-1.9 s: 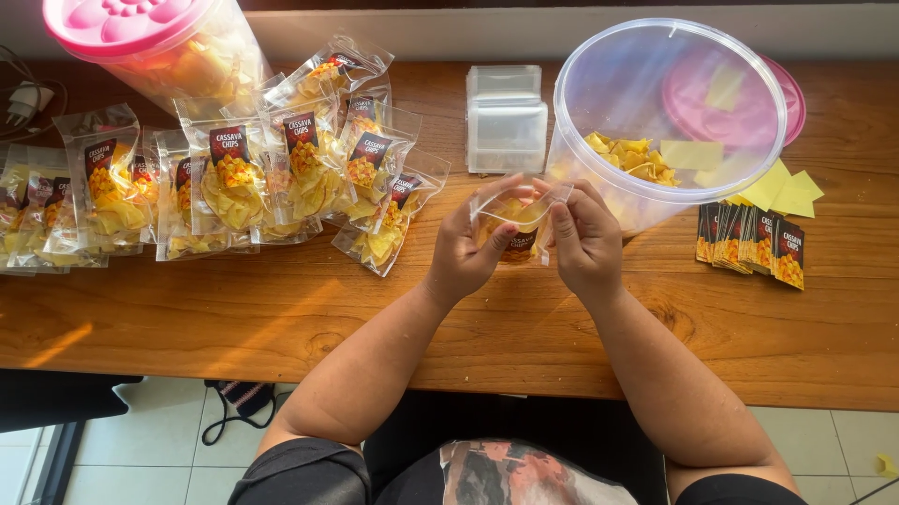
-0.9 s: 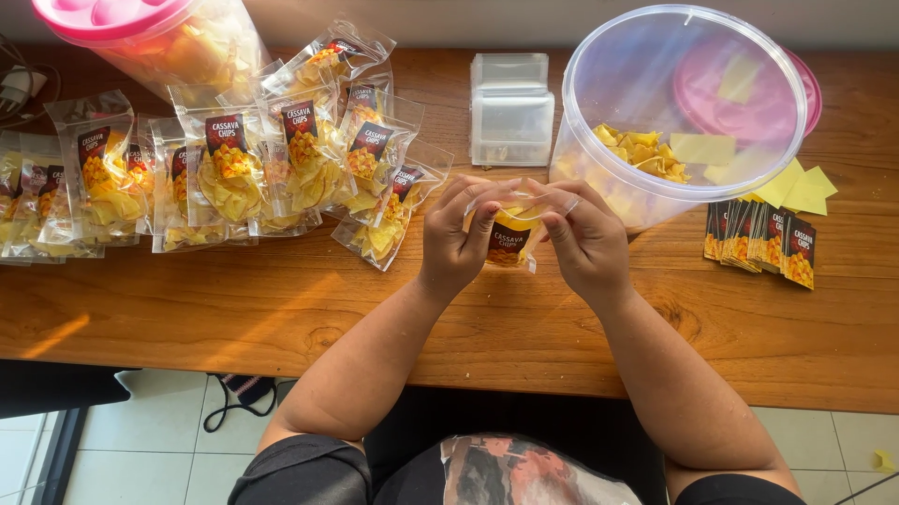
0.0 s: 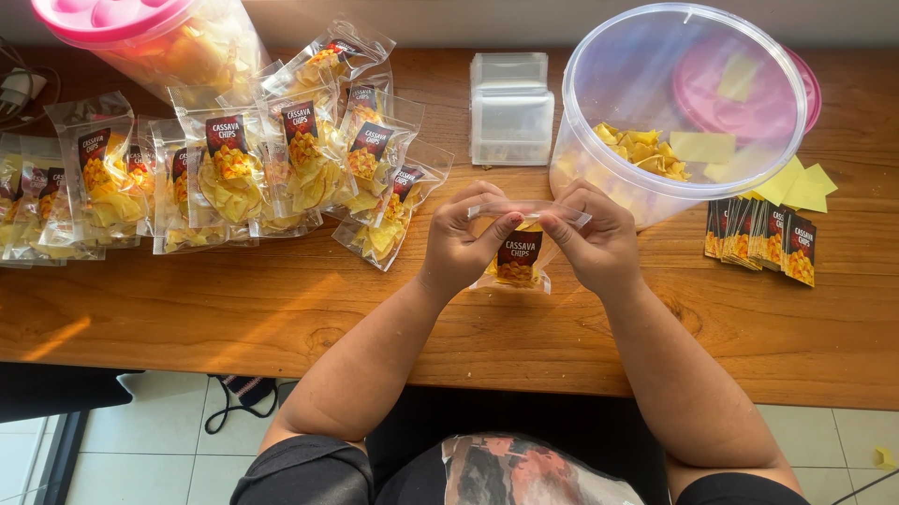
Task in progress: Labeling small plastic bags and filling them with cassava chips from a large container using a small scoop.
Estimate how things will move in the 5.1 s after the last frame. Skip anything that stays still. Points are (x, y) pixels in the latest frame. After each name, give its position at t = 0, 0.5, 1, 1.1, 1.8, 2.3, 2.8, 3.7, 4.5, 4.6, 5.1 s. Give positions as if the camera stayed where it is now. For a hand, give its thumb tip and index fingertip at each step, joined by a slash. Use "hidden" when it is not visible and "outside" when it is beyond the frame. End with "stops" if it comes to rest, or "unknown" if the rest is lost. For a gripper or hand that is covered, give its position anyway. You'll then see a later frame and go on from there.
filled labeled bag of cassava chips: (517, 252) (517, 254) (522, 259) (524, 261) (537, 240) (495, 180) (305, 109) (250, 132) stops
empty clear zip bag: hidden hidden hidden hidden hidden hidden hidden hidden hidden (515, 125) (503, 63)
left hand: (518, 214)/(525, 211) (512, 210)/(514, 220) (523, 222)/(510, 233) (519, 221)/(507, 233) (554, 265)/(535, 197) (512, 202)/(435, 125) (335, 121)/(222, 68) (490, 175)/(497, 130) (516, 141)/(516, 133) (518, 127)/(516, 130) (469, 80)/(461, 88)
right hand: (542, 216)/(555, 228) (530, 224)/(546, 235) (528, 229)/(545, 234) (531, 226)/(549, 236) (558, 204)/(559, 208) (553, 209)/(555, 166) (506, 243)/(517, 256) (504, 265)/(519, 268) (515, 259)/(514, 250) (517, 259)/(514, 248) (517, 242)/(520, 237)

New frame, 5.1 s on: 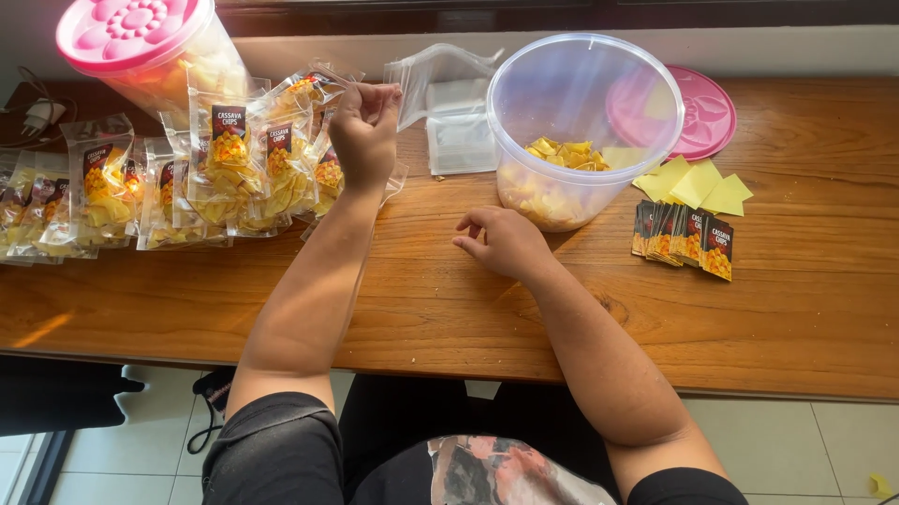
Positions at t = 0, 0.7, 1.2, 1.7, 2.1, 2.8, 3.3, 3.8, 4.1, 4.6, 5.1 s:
empty clear zip bag: (428, 81) (422, 73) (460, 140) (410, 115) (418, 183) (428, 199) (438, 210) (451, 221) (461, 220) (472, 218) (470, 222)
left hand: (401, 95)/(394, 102) (392, 89)/(386, 112) (466, 164)/(460, 160) (387, 98)/(389, 96) (383, 160)/(386, 156) (386, 158)/(368, 137) (397, 183)/(404, 165) (400, 202)/(418, 185) (412, 199)/(429, 190) (448, 229)/(457, 211) (466, 239)/(466, 209)
right hand: (455, 237)/(460, 233) (465, 203)/(461, 181) (448, 221)/(444, 203) (466, 203)/(478, 162) (454, 212)/(450, 196) (462, 208)/(453, 181) (488, 244)/(451, 224) (452, 290)/(464, 267) (450, 260)/(462, 253) (432, 271)/(451, 221) (436, 305)/(453, 248)

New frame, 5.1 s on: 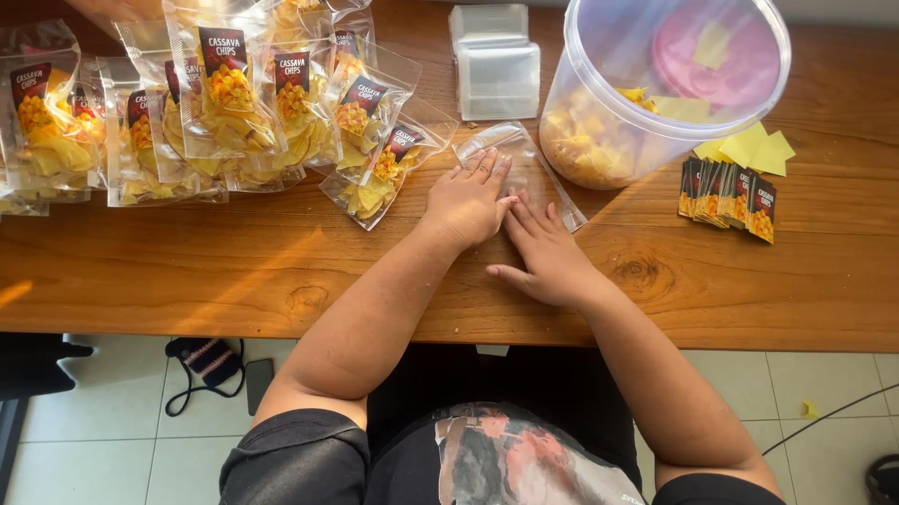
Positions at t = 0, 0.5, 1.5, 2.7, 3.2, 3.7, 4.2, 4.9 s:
cassava chips label sticker: (761, 210) (760, 211) (746, 206) (505, 150) (511, 154) (515, 158) stops
left hand: (512, 199)/(508, 164) (494, 209)/(503, 207) (510, 187)/(507, 168) (526, 159)/(520, 189) (531, 167)/(529, 192) (530, 174)/(526, 195) stops
right hand: (485, 273)/(499, 208) (739, 210)/(759, 199) (748, 220)/(754, 222) (524, 170)/(524, 166) (529, 179)/(532, 169) (529, 183)/(531, 171) (529, 186)/(529, 174) (533, 178)/(531, 173)

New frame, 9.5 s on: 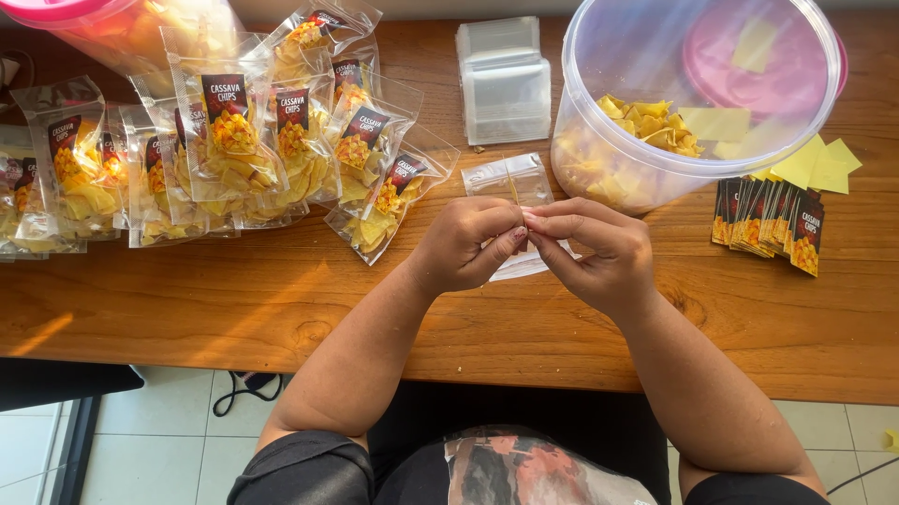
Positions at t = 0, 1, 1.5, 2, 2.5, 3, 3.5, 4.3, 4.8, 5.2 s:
cassava chips label sticker: (517, 203) (513, 207) (525, 213) (527, 223) (526, 226) (523, 216) stops
left hand: (523, 224)/(514, 251) (508, 210)/(515, 239) (526, 224)/(514, 237) (528, 228)/(521, 245) (527, 228)/(517, 251) (527, 232)/(521, 250) (525, 225)/(518, 243) stops
right hand: (527, 226)/(524, 228) (521, 231)/(517, 220) (534, 236)/(533, 212) (525, 230)/(524, 215) (526, 232)/(524, 229) (531, 230)/(525, 227) stops

